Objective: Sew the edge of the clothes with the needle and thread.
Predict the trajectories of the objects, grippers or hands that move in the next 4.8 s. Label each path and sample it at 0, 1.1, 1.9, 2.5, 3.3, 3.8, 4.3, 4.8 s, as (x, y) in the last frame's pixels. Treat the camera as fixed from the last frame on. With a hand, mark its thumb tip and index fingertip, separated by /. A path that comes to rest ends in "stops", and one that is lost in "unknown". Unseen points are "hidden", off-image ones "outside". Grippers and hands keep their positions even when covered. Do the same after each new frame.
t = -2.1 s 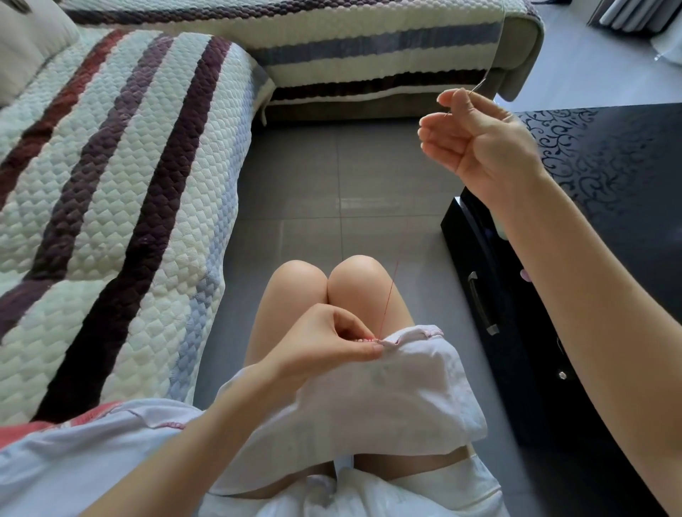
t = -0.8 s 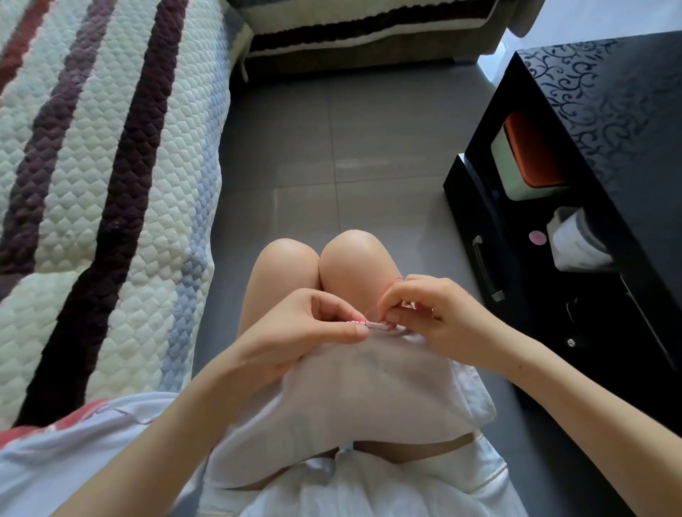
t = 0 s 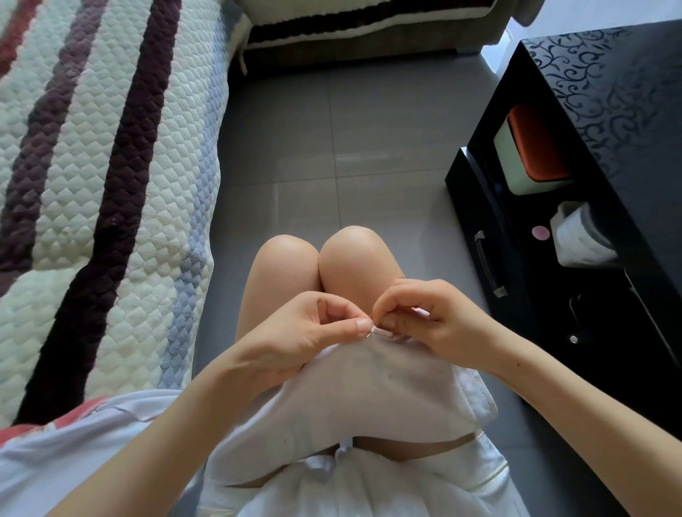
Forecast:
white garment with red trim: (357, 392) (345, 398) (354, 409) (356, 406) (365, 402) (364, 404) (357, 404) (358, 403)
sewing needle with red thread: (373, 330) (362, 321) (459, 232) (378, 262) (563, 26) (531, 32) (372, 323) (375, 324)
left hand: (373, 326)/(377, 339) (371, 313)/(377, 321) (359, 284)/(350, 285) (377, 257)/(379, 268) (389, 339)/(376, 340) (382, 341)/(372, 343) (367, 344)/(366, 345) (373, 343)/(373, 343)
right hand: (377, 318)/(371, 327) (376, 318)/(362, 325) (454, 237)/(437, 245) (377, 299)/(373, 256) (533, 39)/(513, 49) (504, 46)/(493, 54) (399, 316)/(374, 321) (399, 313)/(380, 322)

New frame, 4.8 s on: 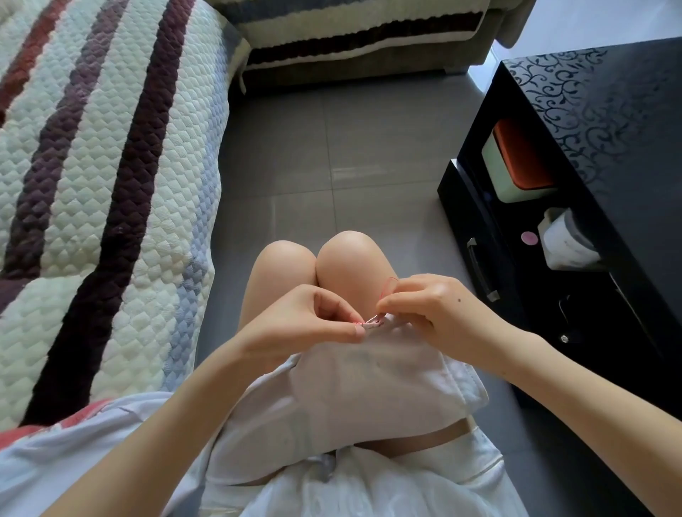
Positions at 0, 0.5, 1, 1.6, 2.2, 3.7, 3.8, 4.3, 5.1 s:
white garment with red trim: (357, 392) (357, 393) (357, 392) (353, 389) (346, 383) (368, 388) (370, 387) (362, 386) (363, 392)
sewing needle with red thread: (372, 319) (375, 321) (375, 326) (370, 338) (370, 315) (488, 219) (473, 225) (391, 283) (482, 135)
left hand: (370, 334)/(370, 335) (378, 339)/(370, 339) (381, 335)/(375, 340) (376, 327)/(379, 334) (375, 313)/(382, 318) (397, 303)/(381, 315) (398, 289)/(383, 287) (392, 275)/(392, 285) (390, 328)/(382, 329)
right hand: (394, 307)/(376, 318) (397, 303)/(377, 320) (398, 309)/(374, 326) (384, 316)/(381, 305) (376, 306)/(367, 312) (479, 229)/(470, 234) (469, 232)/(461, 239) (392, 299)/(388, 296) (464, 149)/(455, 152)

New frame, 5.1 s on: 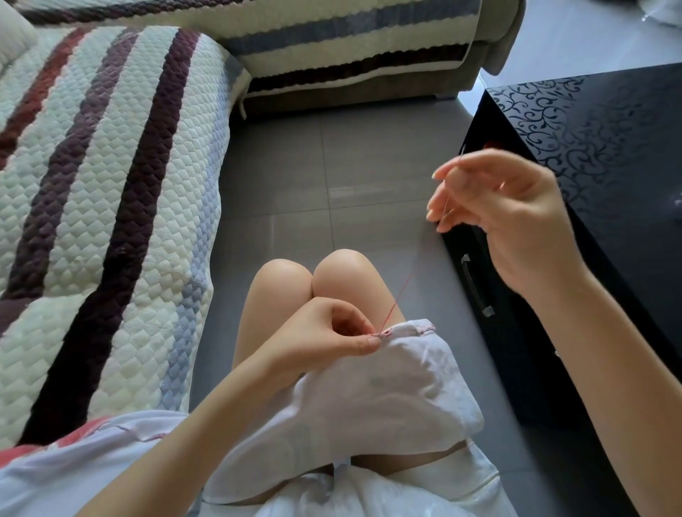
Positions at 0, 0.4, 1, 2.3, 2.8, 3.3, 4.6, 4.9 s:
white garment with red trim: (357, 405) (359, 406) (356, 407) (358, 404) (355, 404) (353, 405) (354, 396) (352, 392)
sewing needle with red thread: (458, 162) (479, 75) (377, 262) (376, 337) (378, 336) (374, 335) (431, 258) (400, 279)
left hand: (382, 341)/(375, 343) (386, 344)/(376, 346) (375, 347)/(367, 349) (369, 349)/(371, 350) (380, 343)/(381, 348) (384, 333)/(381, 338) (357, 297)/(357, 308) (376, 277)/(362, 289)
right hand: (443, 174)/(435, 177) (461, 84)/(453, 91) (394, 261)/(378, 266) (390, 329)/(376, 334) (388, 334)/(377, 331) (374, 342)/(366, 335) (430, 261)/(419, 266) (403, 283)/(395, 287)

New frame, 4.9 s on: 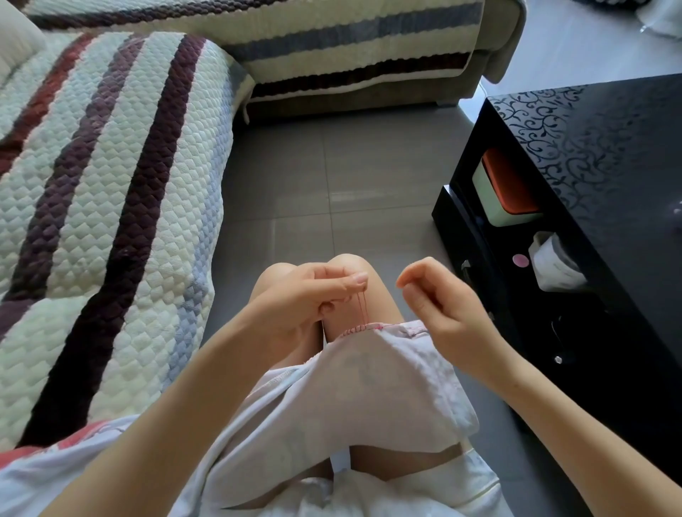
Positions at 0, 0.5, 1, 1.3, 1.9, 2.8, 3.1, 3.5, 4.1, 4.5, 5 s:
white garment with red trim: (354, 397) (353, 396) (356, 404) (360, 406) (360, 418) (345, 406) (346, 409) (345, 409) (343, 407) (342, 406) (335, 409)
sewing needle with red thread: (402, 285) (373, 295) (402, 255) (425, 156) (447, 118) (373, 344) (374, 346) (374, 348) (375, 353) (373, 343) (364, 344)
left hand: (378, 282)/(364, 294) (377, 277)/(380, 305) (384, 349)/(371, 336) (383, 342)/(374, 347) (382, 365)/(373, 366) (366, 358)/(366, 358) (365, 361)/(369, 357) (367, 361)/(372, 360) (371, 355)/(377, 359) (379, 343)/(379, 349) (369, 338)/(376, 346)
right hand: (405, 288)/(397, 293) (375, 305)/(375, 305) (401, 250)/(394, 258) (416, 162)/(413, 168) (440, 129)/(436, 137) (389, 334)/(376, 341) (387, 340)/(375, 347) (383, 343)/(370, 349) (383, 346)/(380, 332) (370, 344)/(362, 332) (371, 341)/(364, 352)

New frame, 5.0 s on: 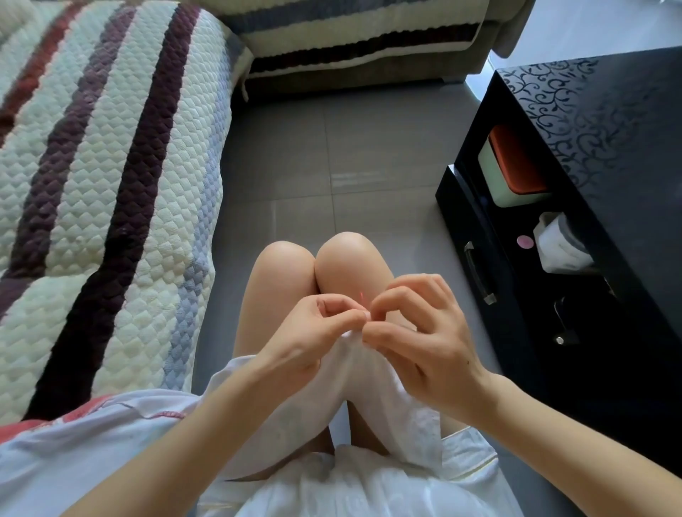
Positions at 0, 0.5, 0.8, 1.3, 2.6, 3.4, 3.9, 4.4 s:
white garment with red trim: (336, 384) (341, 380) (333, 367) (331, 364) (328, 369) (324, 374) (318, 376) (317, 380)
sewing needle with red thread: (365, 320) (447, 243) (419, 257) (369, 274) (459, 89) (371, 316) (370, 320) (375, 320)
left hand: (370, 315)/(378, 323) (364, 297)/(360, 301) (364, 269)/(357, 281) (373, 262)/(377, 281) (374, 327)/(359, 333) (368, 332)/(373, 331) (368, 332)/(376, 330) (371, 326)/(378, 329)
right hand: (372, 317)/(365, 327) (442, 253)/(436, 260) (419, 257)/(416, 269) (375, 285)/(373, 293) (450, 92)/(443, 99) (390, 307)/(374, 315) (385, 313)/(367, 313) (384, 315)/(375, 318)

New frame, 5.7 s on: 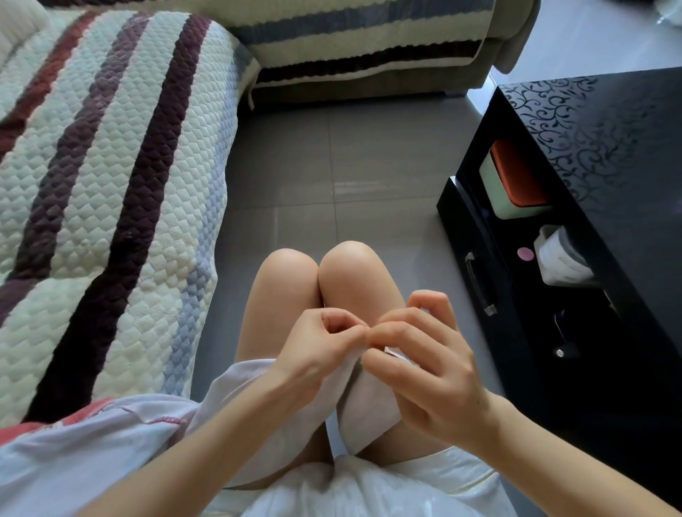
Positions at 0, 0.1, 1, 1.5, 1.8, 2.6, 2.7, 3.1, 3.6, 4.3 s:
white garment with red trim: (320, 410) (324, 409) (323, 373) (321, 375) (321, 378) (310, 384) stops
sewing needle with red thread: (368, 338) (377, 329) (403, 282) (393, 278) (415, 260) (501, 106) (506, 108) (370, 302) (363, 324) (364, 326)
left hand: (380, 333)/(384, 341) (384, 329)/(386, 339) (384, 273)/(378, 280) (392, 279)/(387, 284) (400, 328)/(388, 324) (369, 332)/(365, 336) (368, 330)/(364, 332) (361, 340)/(363, 336) (366, 335)/(367, 335) (361, 338)/(366, 337)
right hand: (384, 337)/(369, 345) (389, 317)/(379, 327) (406, 283)/(400, 295) (392, 296)/(392, 276) (404, 270)/(412, 275) (473, 121)/(483, 130) (481, 123)/(488, 131) (375, 293)/(371, 302) (386, 318)/(368, 320) (381, 320)/(363, 327)

